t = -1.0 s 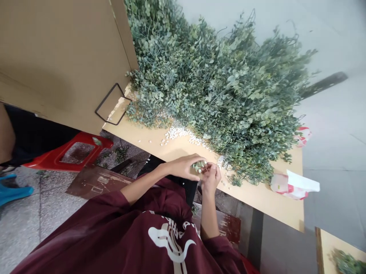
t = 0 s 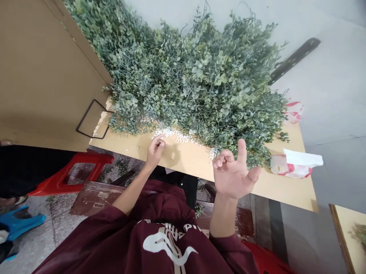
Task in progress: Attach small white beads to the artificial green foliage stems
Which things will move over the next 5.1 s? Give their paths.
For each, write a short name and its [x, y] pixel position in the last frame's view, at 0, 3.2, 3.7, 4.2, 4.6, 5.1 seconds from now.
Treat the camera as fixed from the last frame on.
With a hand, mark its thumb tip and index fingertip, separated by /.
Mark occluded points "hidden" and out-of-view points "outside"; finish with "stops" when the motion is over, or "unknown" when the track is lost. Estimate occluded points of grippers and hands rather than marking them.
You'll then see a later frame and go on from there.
left hand: [164, 143]/[165, 135] [159, 141]/[160, 133] [160, 141]/[161, 133] [159, 140]/[160, 133] [161, 123]/[164, 118] [165, 118]/[176, 114]

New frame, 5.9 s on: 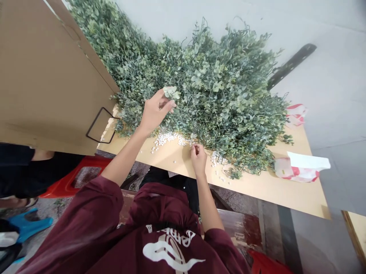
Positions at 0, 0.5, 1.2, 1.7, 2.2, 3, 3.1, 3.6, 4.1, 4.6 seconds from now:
pale green leafy sprig: [171, 94] [181, 148] [186, 161] [179, 163] [177, 161] [189, 168] [189, 168] [189, 165] [189, 145] [188, 146]
left hand: [171, 102]/[170, 93] [185, 152]/[186, 148] [186, 163]/[186, 161] [181, 157]/[184, 150] [176, 157]/[179, 163] [187, 170]/[188, 175] [187, 171]/[188, 175] [187, 167]/[187, 172] [187, 147]/[187, 152] [187, 147]/[186, 152]
right hand: [193, 147]/[192, 146] [191, 157]/[190, 157] [190, 171]/[188, 170] [181, 175]/[179, 174] [193, 165]/[192, 163] [195, 167]/[193, 169] [194, 166]/[193, 169] [193, 162]/[192, 165] [191, 145]/[192, 148] [191, 145]/[191, 147]

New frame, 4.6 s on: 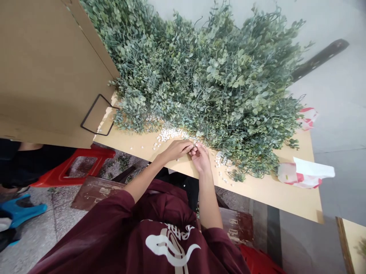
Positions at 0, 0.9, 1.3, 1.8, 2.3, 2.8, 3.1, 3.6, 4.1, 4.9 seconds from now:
pale green leafy sprig: [194, 145] [193, 145] [193, 145] [192, 145] [192, 145] [185, 143] [173, 143] [183, 142] [186, 148] [187, 148]
left hand: [192, 147]/[191, 151] [192, 146]/[191, 150] [192, 146]/[190, 151] [192, 146]/[189, 151] [191, 145]/[188, 151] [184, 139]/[183, 146] [171, 131]/[173, 140] [187, 147]/[184, 145] [190, 151]/[193, 146] [193, 151]/[194, 151]
right hand: [197, 144]/[197, 146] [197, 143]/[196, 144] [196, 143]/[196, 145] [195, 143]/[194, 146] [195, 144]/[194, 145] [189, 147]/[193, 139] [186, 148]/[189, 140] [191, 146]/[189, 142] [196, 148]/[197, 147] [198, 152]/[198, 152]

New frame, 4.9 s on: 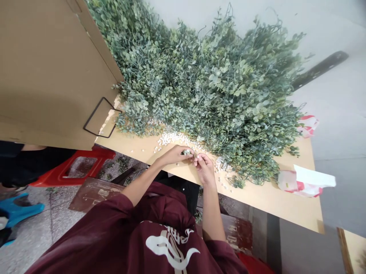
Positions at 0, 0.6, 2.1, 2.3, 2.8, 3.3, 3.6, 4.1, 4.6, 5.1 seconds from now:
left hand: [193, 156]/[194, 155] [194, 157]/[194, 156] [193, 157]/[192, 158] [193, 157]/[191, 159] [194, 157]/[190, 159] [191, 155]/[189, 156] [189, 153]/[186, 157] [191, 155]/[191, 150] stops
right hand: [198, 157]/[198, 157] [197, 157]/[197, 157] [195, 156]/[195, 157] [194, 156]/[194, 157] [195, 155]/[195, 157] [197, 154]/[197, 150] [193, 152]/[193, 153] [192, 152]/[193, 153] [199, 155]/[198, 154] [198, 153]/[197, 155]

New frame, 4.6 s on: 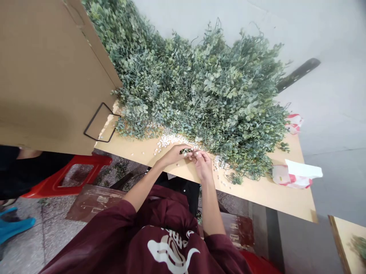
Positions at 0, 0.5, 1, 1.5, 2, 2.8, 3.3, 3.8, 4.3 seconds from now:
left hand: [192, 154]/[194, 150] [190, 151]/[193, 150] [191, 150]/[192, 151] [190, 151]/[190, 152] [190, 150]/[189, 152] [189, 151]/[190, 152] [190, 152]/[190, 153] stops

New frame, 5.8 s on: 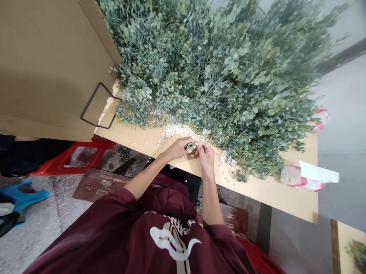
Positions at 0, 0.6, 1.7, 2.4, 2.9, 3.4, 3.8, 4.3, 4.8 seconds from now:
pale green leafy sprig: [190, 146] [189, 145] [190, 145] [200, 162] [220, 193] [217, 194] [216, 193] hidden hidden
thin green foliage sprig: hidden hidden hidden hidden hidden hidden [183, 115] [209, 166] [203, 171]
left hand: [195, 146]/[193, 149] [194, 146]/[194, 146] [194, 146]/[193, 147] [206, 164]/[202, 165] [214, 178]/[225, 163] [196, 119]/[198, 119] [195, 114]/[191, 109] [204, 165]/[197, 169] [191, 159]/[190, 164]
right hand: [199, 144]/[197, 147] [199, 146]/[199, 143] [199, 146]/[197, 146] [209, 164]/[207, 163] [235, 198]/[233, 197] [228, 196]/[225, 194] [249, 199]/[248, 196] [215, 184]/[217, 173] [207, 175]/[207, 169]

